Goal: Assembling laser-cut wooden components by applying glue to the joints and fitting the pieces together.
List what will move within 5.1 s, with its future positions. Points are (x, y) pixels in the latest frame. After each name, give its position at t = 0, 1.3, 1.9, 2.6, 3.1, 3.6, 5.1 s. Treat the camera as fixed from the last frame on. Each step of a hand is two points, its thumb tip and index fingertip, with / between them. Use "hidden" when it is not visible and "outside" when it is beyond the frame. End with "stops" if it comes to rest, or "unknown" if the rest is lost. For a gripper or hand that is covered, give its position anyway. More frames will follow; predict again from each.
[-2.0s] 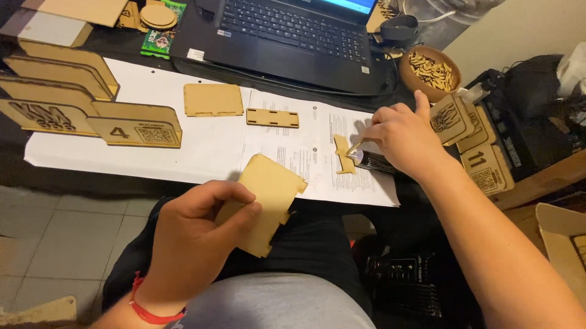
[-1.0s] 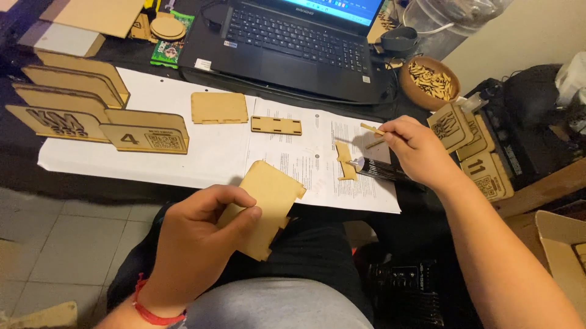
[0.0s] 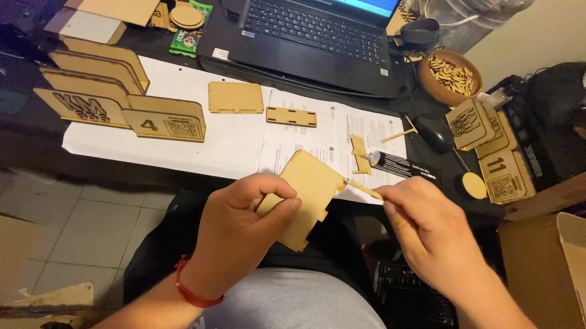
tabbed wooden panel with KM engraving: (303, 199) (302, 200) (304, 198) (306, 199) (305, 199) (284, 194) (271, 195)
thin wooden glue applicator stick: (363, 188) (359, 208) (343, 219) (343, 219) (339, 223) (384, 138) (398, 123)
left hand: (291, 201)/(292, 206) (291, 202)/(292, 209) (291, 202)/(297, 207) (293, 201)/(297, 206) (292, 203)/(297, 208) (274, 199)/(271, 206) (263, 198)/(264, 201)
right hand: (389, 205)/(376, 193) (381, 221)/(367, 211) (365, 235)/(355, 226) (367, 236)/(359, 221) (360, 239)/(353, 223) (399, 129)/(394, 131) (410, 128)/(401, 127)

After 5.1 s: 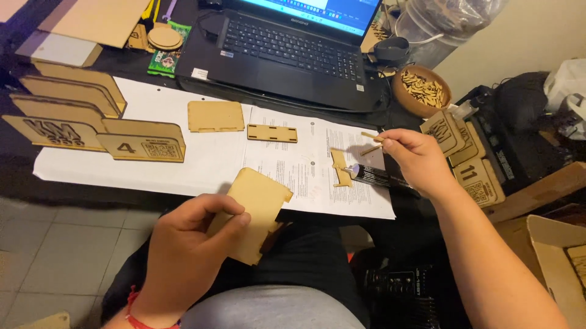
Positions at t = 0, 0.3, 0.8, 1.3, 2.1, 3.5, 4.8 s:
tabbed wooden panel with KM engraving: (251, 215) (265, 204) (268, 210) (270, 214) (269, 221) (246, 218) (274, 214)
thin wooden glue applicator stick: (374, 137) (340, 206) (312, 229) (315, 235) (310, 245) (353, 162) (371, 189)
left hand: (243, 218)/(244, 221) (251, 211)/(254, 214) (256, 216)/(260, 224) (257, 221)/(262, 227) (256, 228)/(263, 232) (237, 224)/(236, 228) (251, 222)/(264, 215)
right hand: (385, 141)/(377, 140) (359, 220)/(351, 216) (330, 242)/(322, 243) (334, 250)/(324, 246) (331, 259)/(321, 255) (363, 159)/(352, 161) (391, 198)/(378, 196)

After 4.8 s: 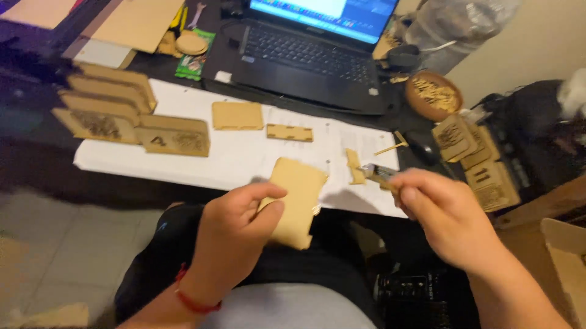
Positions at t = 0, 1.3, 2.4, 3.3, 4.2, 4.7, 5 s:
tabbed wooden panel with KM engraving: (293, 202) (301, 205) (307, 215) (305, 212) (313, 220) stops
thin wooden glue applicator stick: (385, 183) (356, 238) (337, 232) (346, 238) (347, 251) (338, 238) (340, 239)
left hand: (272, 208)/(284, 203) (282, 205)/(290, 198) (288, 214)/(294, 206) (285, 215)/(294, 205) (296, 218)/(300, 219) stops
right hand: (404, 191)/(391, 190) (373, 248)/(357, 238) (351, 243)/(342, 232) (362, 250)/(349, 242) (354, 261)/(348, 249) (353, 247)/(342, 240) (363, 254)/(345, 242)

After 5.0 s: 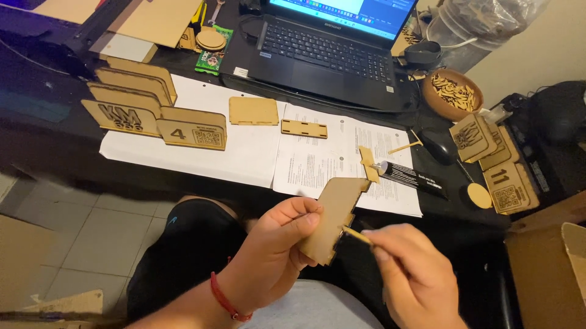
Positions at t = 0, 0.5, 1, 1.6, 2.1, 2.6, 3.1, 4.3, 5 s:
tabbed wooden panel with KM engraving: (332, 219) (333, 222) (328, 222) (330, 229) (331, 232) (328, 233) (322, 226) (315, 109) (325, 101)
thin wooden glue applicator stick: (358, 235) (339, 244) (390, 226) (378, 220) (376, 206) (393, 205) (440, 147) (396, 139) hidden
left hand: (316, 216)/(321, 215) (317, 220)/(321, 218) (311, 221)/(316, 220) (315, 224)/(321, 223) (316, 227)/(319, 223) (316, 226)/(319, 224) (311, 222)/(316, 219) (304, 115)/(303, 102) (327, 119)/(329, 116)
right hand: (381, 250)/(363, 237) (348, 253)/(335, 248) (402, 232)/(389, 224) (396, 230)/(385, 219) (396, 220)/(388, 206) (415, 220)/(410, 208) (458, 167)/(444, 157) (413, 128)/(406, 121) (346, 118)/(343, 108)

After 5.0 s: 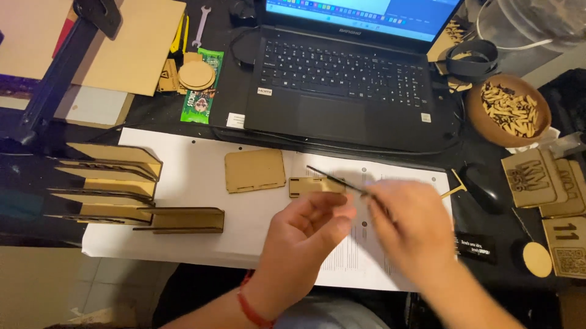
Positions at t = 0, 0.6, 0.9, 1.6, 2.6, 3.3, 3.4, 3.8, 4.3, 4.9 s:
tabbed wooden panel with KM engraving: (341, 182) (335, 182) (324, 186) stops
left hand: (344, 222)/(347, 203) (310, 179)/(324, 162) (298, 185)/(312, 178) (296, 189)/(311, 182) (284, 189)/(295, 197) (282, 188)/(299, 193) (283, 188)/(299, 193) (286, 191)/(302, 194) (290, 191)/(300, 190) (297, 189)/(304, 194)
right hand: (370, 203)/(366, 189) (357, 183)/(349, 173) (348, 187)/(339, 180) (345, 188)/(337, 184) (346, 195)/(358, 195) (336, 206)/(347, 193) (335, 206)/(348, 193) (335, 207)/(345, 193) (342, 204)/(344, 196) (342, 201)/(339, 194)

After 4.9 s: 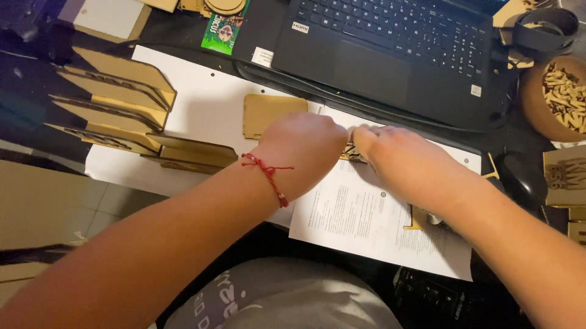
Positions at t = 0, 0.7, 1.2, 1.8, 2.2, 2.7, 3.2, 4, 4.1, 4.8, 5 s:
tabbed wooden panel with KM engraving: (351, 150) (349, 149) (350, 148) (360, 142) (371, 107) (361, 171) (372, 155) (382, 142) (374, 140) (416, 136) (408, 158)
narrow slotted wooden base: (350, 158) (350, 158) (350, 158) (352, 154) (382, 127) (358, 184) (365, 175) (367, 157) (362, 158) (386, 138) (382, 140)
left hand: (320, 144)/(327, 151) (319, 147)/(324, 150) (310, 151)/(313, 153) (345, 137)/(333, 141) (361, 100)/(370, 110) (361, 154)/(361, 158) (398, 162)/(349, 161) (354, 135)/(353, 130) (349, 143)/(347, 137) (404, 164)/(382, 129) (399, 146)/(390, 146)
right hand: (368, 165)/(366, 157) (374, 160)/(370, 153) (367, 173)/(369, 158) (322, 228)/(335, 190) (330, 233)/(342, 198) (394, 292)/(389, 274) (396, 287)/(391, 273) (409, 160)/(413, 139) (394, 145)/(392, 138) (419, 164)/(426, 157) (402, 197)/(420, 172)

